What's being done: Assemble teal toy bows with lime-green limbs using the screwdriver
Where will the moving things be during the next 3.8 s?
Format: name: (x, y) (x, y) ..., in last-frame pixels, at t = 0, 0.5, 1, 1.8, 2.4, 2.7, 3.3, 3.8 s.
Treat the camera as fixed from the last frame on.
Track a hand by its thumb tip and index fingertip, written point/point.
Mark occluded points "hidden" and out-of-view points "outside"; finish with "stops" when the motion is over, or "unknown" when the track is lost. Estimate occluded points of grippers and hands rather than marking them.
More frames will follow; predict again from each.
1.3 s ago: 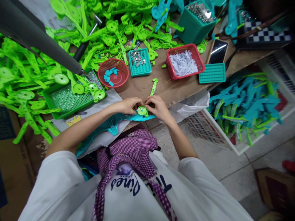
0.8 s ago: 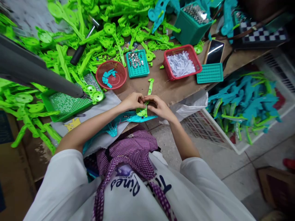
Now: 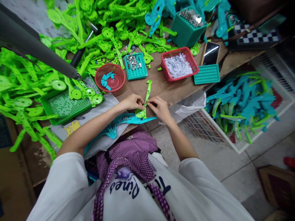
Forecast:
left hand: (143, 109)/(144, 105) (146, 104)/(145, 104) (146, 105)/(144, 104) (141, 108)/(145, 105) (145, 103)/(144, 100) (146, 104)/(144, 100) (145, 103)/(143, 100) (144, 103)/(147, 100)
right hand: (147, 104)/(146, 104) (147, 104)/(144, 105) (145, 104)/(147, 102) (145, 104)/(146, 102) (145, 104)/(146, 102) (145, 103)/(145, 102) (150, 100)/(145, 97) (154, 96)/(146, 94)

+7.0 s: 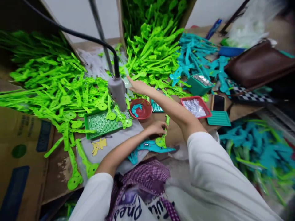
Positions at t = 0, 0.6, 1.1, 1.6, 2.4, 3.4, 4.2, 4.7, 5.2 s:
translucent plastic blade insert: (127, 82) (185, 116) (185, 126) (176, 130) (172, 132) stops
left hand: (166, 132)/(168, 129) (168, 133)/(168, 128) (168, 132)/(169, 128) (169, 133)/(170, 127) (167, 133)/(168, 120) (167, 132)/(168, 120) (166, 132)/(168, 121) (166, 133)/(168, 125) (167, 133)/(167, 121)
right hand: (129, 87)/(126, 76) (181, 118)/(180, 118) (179, 130)/(177, 129) (172, 135)/(172, 133) (173, 122)/(170, 115) (170, 122)/(167, 115) (171, 119)/(167, 115) (146, 84)/(148, 88) unknown

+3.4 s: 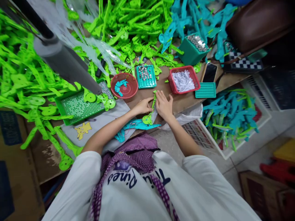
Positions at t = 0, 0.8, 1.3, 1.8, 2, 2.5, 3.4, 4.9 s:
lime-green limb cover half: hidden hidden hidden hidden (168, 61) (164, 107) (156, 110) (152, 107)
left hand: (153, 111)/(154, 98) (152, 111)/(154, 98) (152, 112)/(154, 103) (152, 111)/(154, 99) (152, 111)/(154, 99) (154, 103)/(156, 97) (153, 123)/(155, 114) (151, 117)/(148, 113)
right hand: (156, 100)/(154, 92) (156, 97)/(153, 92) (128, 53)/(131, 60) unknown

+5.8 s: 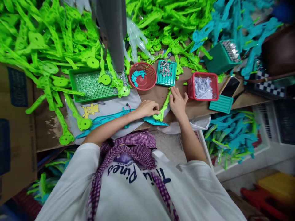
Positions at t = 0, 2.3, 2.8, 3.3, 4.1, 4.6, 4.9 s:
lime-green limb cover half: (164, 106) (154, 100) (159, 102) (163, 103) (163, 109) (163, 109) (166, 105)
grey electric screwdriver: (112, 31) (80, 56) (78, 56) (130, 28) (209, 83) (211, 83) (217, 70)
left hand: (159, 113)/(158, 112) (141, 119)/(144, 115) unknown
right hand: (171, 95)/(169, 88) (68, 62)/(77, 66) (70, 63)/(77, 67) (136, 33)/(122, 46) (199, 91)/(174, 85) (204, 90)/(180, 84) (216, 67)/(196, 68)

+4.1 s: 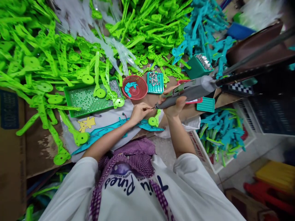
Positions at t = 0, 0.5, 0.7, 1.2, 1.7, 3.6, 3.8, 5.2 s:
grey electric screwdriver: (189, 91) (191, 92) (194, 80) (188, 76) (187, 74) (88, 63) (119, 51) (201, 94)
left hand: (153, 110)/(153, 109) (154, 112)/(154, 106) (155, 119)/(156, 116) (154, 119)/(154, 118) (154, 119)/(153, 118) unknown
right hand: (184, 98)/(163, 94) (187, 97)/(168, 93) (193, 78)/(179, 79) (185, 73)/(175, 77) (184, 72)/(174, 79) (77, 69)/(75, 69) (115, 62)/(103, 64) (193, 95)/(167, 91)

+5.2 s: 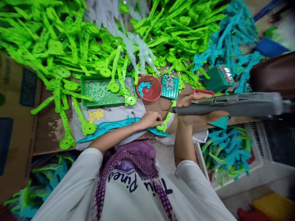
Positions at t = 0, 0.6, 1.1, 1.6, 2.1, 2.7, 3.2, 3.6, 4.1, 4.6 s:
translucent plastic blade insert: (171, 118) (171, 118) (171, 118) (171, 118) (171, 118) (171, 118) (175, 115) (175, 117) (176, 120) (177, 125)
lime-green limb cover half: (168, 117) hidden hidden (157, 126) (170, 118) (172, 118) (172, 119) (172, 129) stops
grey electric screwdriver: (228, 106) (105, 73) (104, 77) (187, 77) (210, 132) (200, 132) (198, 128) (198, 99) (177, 87) (153, 69)
right hand: (218, 106)/(187, 97) (96, 84)/(94, 88) (95, 88)/(95, 91) (188, 89)/(149, 84) (204, 139)/(183, 120) (190, 138)/(174, 124) (191, 133)/(176, 121) (183, 105)/(171, 104) (169, 100)/(155, 92) (143, 102)/(147, 90)

